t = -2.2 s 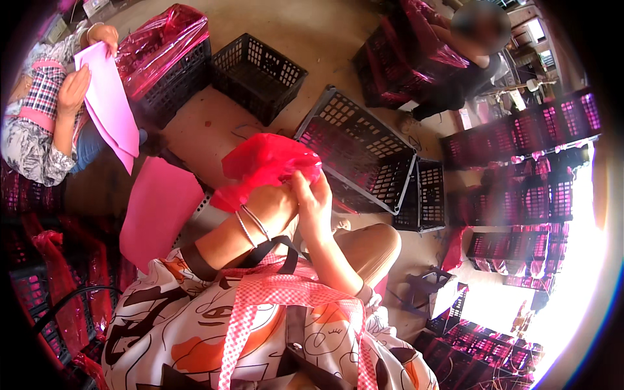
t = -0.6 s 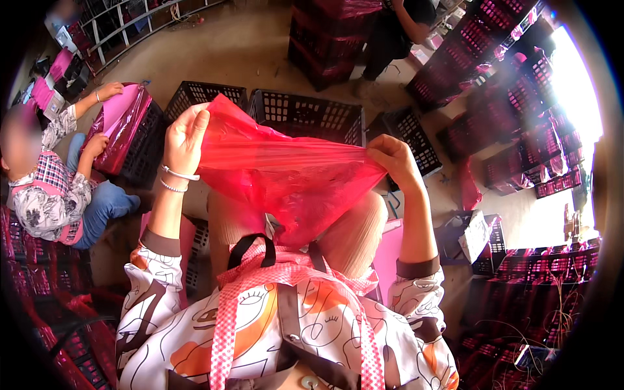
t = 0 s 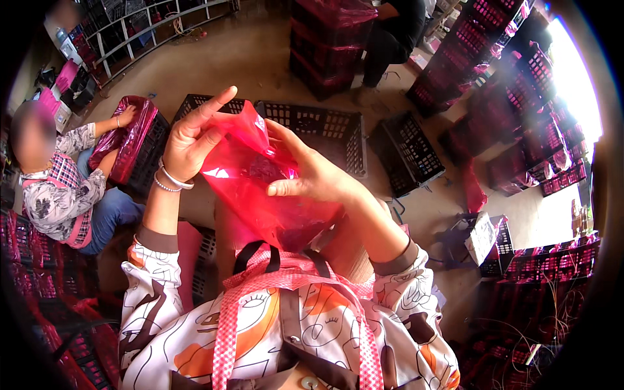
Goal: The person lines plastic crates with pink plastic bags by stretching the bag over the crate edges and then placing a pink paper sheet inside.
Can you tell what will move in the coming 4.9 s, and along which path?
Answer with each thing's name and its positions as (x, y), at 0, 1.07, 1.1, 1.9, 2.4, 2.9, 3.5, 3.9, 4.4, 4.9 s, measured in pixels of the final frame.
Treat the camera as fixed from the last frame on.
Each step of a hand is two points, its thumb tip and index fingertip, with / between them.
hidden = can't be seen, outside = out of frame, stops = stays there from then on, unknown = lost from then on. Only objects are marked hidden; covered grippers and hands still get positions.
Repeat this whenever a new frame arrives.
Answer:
pink plastic bag: (265, 180) (254, 150) (254, 147) (246, 141) (277, 139) (273, 146) (286, 163) (235, 129) (228, 165) (251, 163)
left hand: (225, 132)/(230, 93) (178, 100)/(187, 101) (177, 99)/(185, 101) (158, 98)/(165, 95) (217, 158)/(211, 127) (208, 168)/(198, 126) (209, 223)/(204, 202) (218, 177)/(241, 167) (227, 153)/(254, 143) (213, 146)/(239, 131)
right hand: (269, 195)/(271, 125) (328, 153)/(332, 164) (329, 148)/(333, 164) (332, 158)/(329, 155) (359, 113)/(358, 118) (364, 150)/(367, 139) (399, 131)/(397, 135) (288, 82)/(285, 61) (263, 201)/(291, 134) (313, 159)/(310, 159)

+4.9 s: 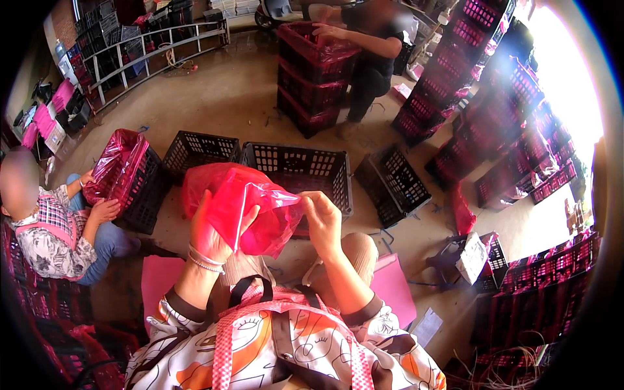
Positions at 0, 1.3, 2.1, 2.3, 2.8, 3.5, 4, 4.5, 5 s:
pink plastic bag: (244, 207) (232, 210) (273, 219) (268, 224) (293, 243) (300, 245) (288, 235) (289, 245) (289, 231)
left hand: (207, 191)/(231, 176) (262, 214)/(263, 214) (189, 201)/(191, 202) (170, 183)/(176, 181) (300, 221)/(306, 188) (328, 213)/(322, 210) (260, 162)/(255, 161) (323, 227)/(326, 221) (265, 171)/(266, 167)
right hand: (302, 201)/(300, 201) (288, 212)/(286, 216) (385, 192)/(381, 192) (377, 200)/(377, 201) (356, 218)/(358, 219) (358, 228)/(361, 228) (368, 233)/(371, 234) (357, 234)/(361, 233) (374, 240)/(377, 241)

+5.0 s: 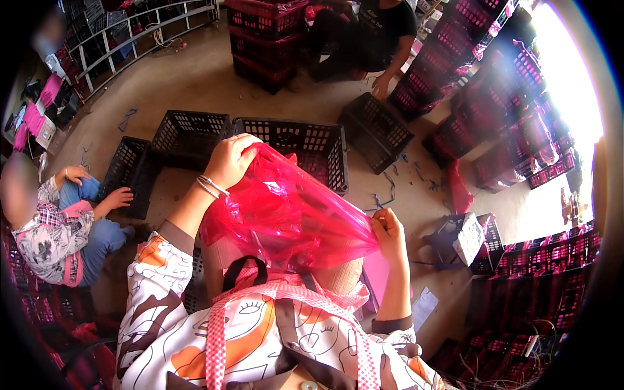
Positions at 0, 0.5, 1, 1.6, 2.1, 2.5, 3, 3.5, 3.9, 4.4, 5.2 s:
pink plastic bag: (285, 213) (280, 189) (269, 179) (273, 193) (270, 189) (269, 192) (262, 179) (322, 189) (274, 175) (311, 182) (327, 142)
left hand: (258, 150)/(259, 145) (280, 166)/(282, 166) (256, 133)/(252, 117) (289, 168)/(283, 169) (278, 154)/(278, 147) (277, 162)/(282, 160) (183, 126)/(193, 117) (263, 191)/(250, 173) (165, 108)/(171, 96) (154, 125)/(162, 122) (182, 125)/(186, 134)
right hand: (372, 221)/(375, 222) (299, 196)/(320, 157) (302, 176)/(298, 172) (300, 175)/(302, 168) (297, 180)/(297, 174) (296, 182)/(292, 176) (316, 166)/(310, 168) (393, 172)/(391, 169) (375, 208)/(377, 197) (435, 196)/(432, 187) (430, 197)/(428, 192)

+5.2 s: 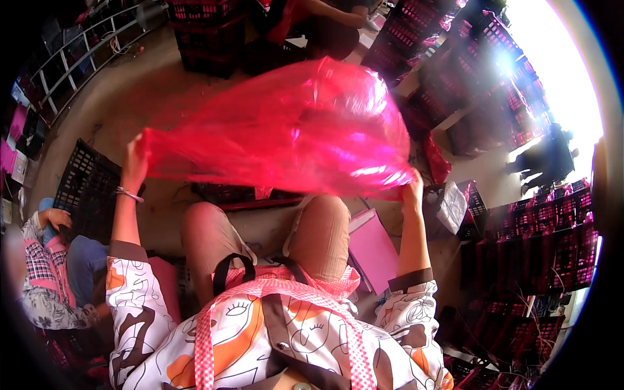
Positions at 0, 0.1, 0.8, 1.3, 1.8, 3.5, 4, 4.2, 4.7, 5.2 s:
pink plastic bag: (293, 132) (280, 158) (267, 175) (239, 104) (255, 172) (252, 169) (248, 153) (246, 162) (247, 158) (254, 159)
left hand: (144, 137)/(149, 144) (158, 159)/(159, 165) (175, 170)/(178, 151) (84, 107)/(85, 79) (134, 217)/(132, 199) (145, 171)/(149, 165) (152, 146)/(158, 142) (157, 174)/(164, 171) (147, 194)/(153, 188) (173, 187)/(177, 183)
right hand: (404, 172)/(402, 167) (373, 197)/(381, 187) (354, 130)/(347, 117) (427, 85)/(425, 70) (387, 175)/(385, 162) (369, 159)/(362, 160) (327, 124)/(321, 122) (333, 153)/(328, 150) (331, 168)/(321, 164) (324, 166)/(320, 169)

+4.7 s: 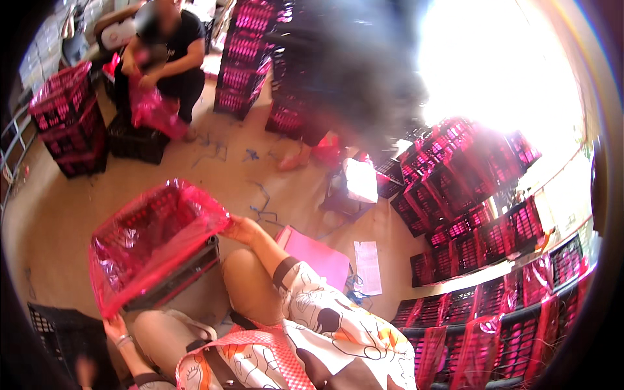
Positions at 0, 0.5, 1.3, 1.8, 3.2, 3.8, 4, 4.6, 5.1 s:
pink plastic bag: (156, 244) (163, 239) (161, 248) (169, 250) (158, 262) stops
left hand: (101, 316)/(102, 308) (117, 297)/(118, 292) (128, 316)/(128, 311) (130, 302)/(130, 300) (167, 286)/(155, 273) (182, 276)/(169, 267) (178, 281)/(166, 273) (178, 283)/(167, 277) (178, 284)/(170, 279)
right hand: (229, 214)/(219, 215) (225, 213)/(223, 217) (230, 239)/(228, 241) (234, 236)/(238, 236) (163, 270)/(158, 267) (158, 273)/(153, 274) (164, 273)/(160, 271) (159, 275)/(155, 272) (154, 279)/(152, 277)

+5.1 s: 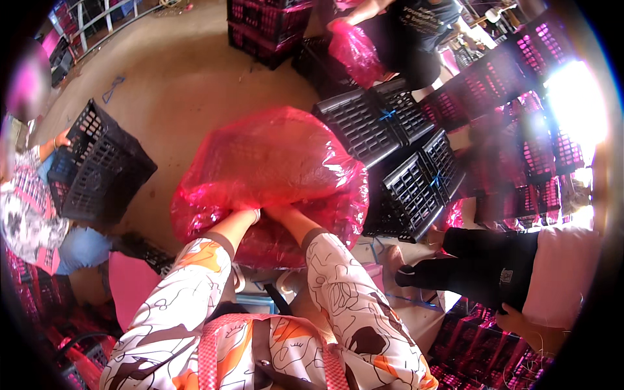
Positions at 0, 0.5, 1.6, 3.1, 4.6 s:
pink plastic bag: (271, 185) (273, 186) (270, 189) (271, 188) (276, 197)
left hand: (265, 212)/(261, 200) (263, 209)/(260, 199) (273, 220)/(270, 214) (256, 214)/(261, 207) (247, 159)/(248, 133)
right hand: (256, 193)/(254, 188) (272, 190)/(269, 185) (263, 202)/(258, 197) (279, 180)/(278, 177) (348, 179)/(355, 164)

